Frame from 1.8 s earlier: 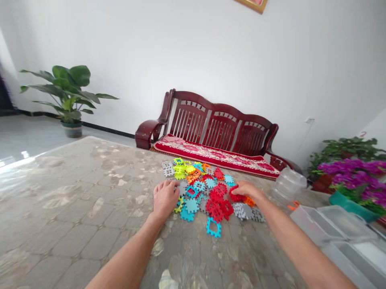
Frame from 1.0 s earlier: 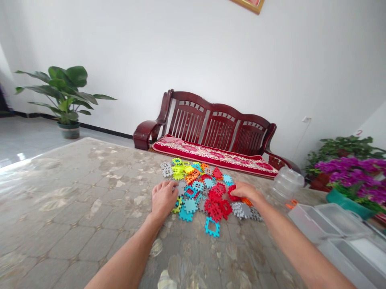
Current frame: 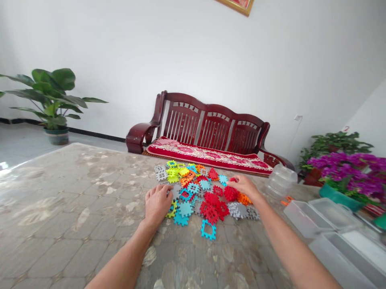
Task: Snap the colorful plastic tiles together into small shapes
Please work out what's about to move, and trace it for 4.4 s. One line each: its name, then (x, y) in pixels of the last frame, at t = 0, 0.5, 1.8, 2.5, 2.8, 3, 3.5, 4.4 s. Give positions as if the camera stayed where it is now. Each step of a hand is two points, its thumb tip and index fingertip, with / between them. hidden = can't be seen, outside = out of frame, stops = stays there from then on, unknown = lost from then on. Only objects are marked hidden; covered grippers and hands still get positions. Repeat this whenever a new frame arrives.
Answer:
red lattice tile: (222, 210) (222, 210) (222, 210) (222, 210) (222, 210) (218, 201) (212, 209) (235, 190)
right hand: (227, 183)/(230, 183) (228, 186)/(230, 183) (233, 187)/(236, 186) (226, 222)/(214, 206) (224, 207)/(215, 205) (219, 199)/(212, 194) (209, 219)/(207, 200) (234, 190)/(235, 179)

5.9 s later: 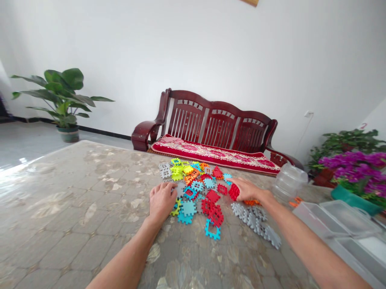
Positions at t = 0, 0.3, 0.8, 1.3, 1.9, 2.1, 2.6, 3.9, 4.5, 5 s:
stack of gray tiles: (253, 222) (253, 222) (265, 225) (278, 231) (277, 225) (267, 219) (258, 214) (247, 210) (243, 209) (243, 208)
left hand: (174, 190)/(177, 187) (174, 190)/(177, 187) (174, 190)/(176, 186) (173, 188)/(173, 182) (170, 188)/(170, 182) (170, 189)/(171, 185) (171, 190)/(173, 186) stops
right hand: (235, 201)/(226, 181) (239, 200)/(229, 176) (265, 235)/(259, 214) (265, 232)/(259, 211) (254, 222)/(251, 204) (245, 223)/(243, 201) (246, 216)/(237, 197) (240, 215)/(235, 197) (229, 209)/(233, 197) (235, 208)/(234, 199)

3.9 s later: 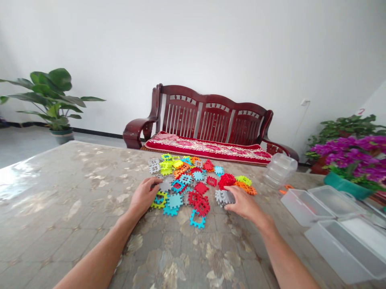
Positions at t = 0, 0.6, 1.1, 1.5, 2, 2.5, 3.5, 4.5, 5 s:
right hand: (227, 205)/(223, 188) (216, 200)/(221, 188) (222, 199)/(222, 190) (221, 202)/(221, 188) (236, 206)/(225, 190) (227, 205)/(219, 189) (230, 206)/(220, 188) (192, 215)/(190, 199) (194, 214)/(190, 199)

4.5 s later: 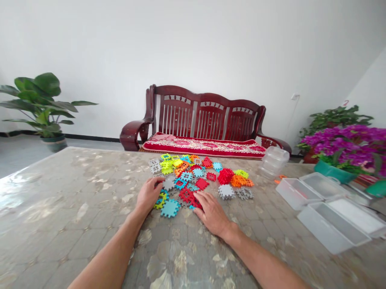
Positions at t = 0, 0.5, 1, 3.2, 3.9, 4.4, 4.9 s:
lime green tiles: (241, 173) (241, 173) (241, 173) hidden (233, 166) stops

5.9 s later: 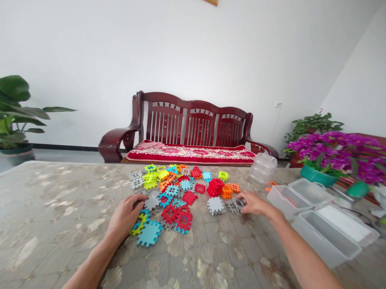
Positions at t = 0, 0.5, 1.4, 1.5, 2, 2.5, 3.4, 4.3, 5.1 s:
red lattice tile: (184, 218) (184, 218) (184, 218) (184, 218) (184, 218) (184, 218) (182, 221) (183, 209) hidden
left hand: (143, 202)/(147, 199) (143, 202)/(147, 199) (143, 202)/(147, 199) (143, 202)/(147, 199) (142, 202)/(147, 199) (142, 202)/(147, 199) (141, 203)/(148, 199) (145, 202)/(150, 199) (152, 206)/(154, 198)
right hand: (244, 211)/(236, 200) (241, 213)/(231, 202) (227, 196)/(222, 183) (229, 195)/(223, 182) (220, 194)/(211, 177) (216, 192)/(206, 175) (180, 228)/(177, 210) (185, 219)/(179, 207) (178, 209)/(175, 204)

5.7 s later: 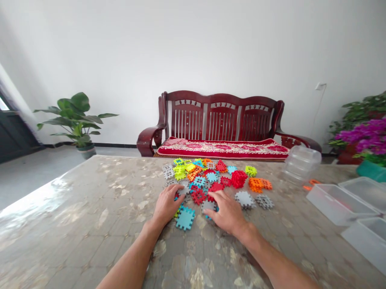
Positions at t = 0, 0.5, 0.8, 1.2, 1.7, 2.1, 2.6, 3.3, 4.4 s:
gray plastic tile: (208, 207) (207, 206) (207, 208) (218, 189) (266, 189) (266, 198) stops
red lattice tile: hidden (213, 191) (213, 191) (213, 191) (213, 191) (213, 191) (213, 191) (211, 192) (247, 171)
right hand: (208, 208)/(208, 195) (206, 214)/(205, 203) (204, 214)/(204, 203) (218, 195)/(216, 181) (267, 193)/(263, 183) (270, 204)/(262, 189) (269, 202)/(261, 188) (211, 198)/(207, 184) (247, 176)/(242, 164)

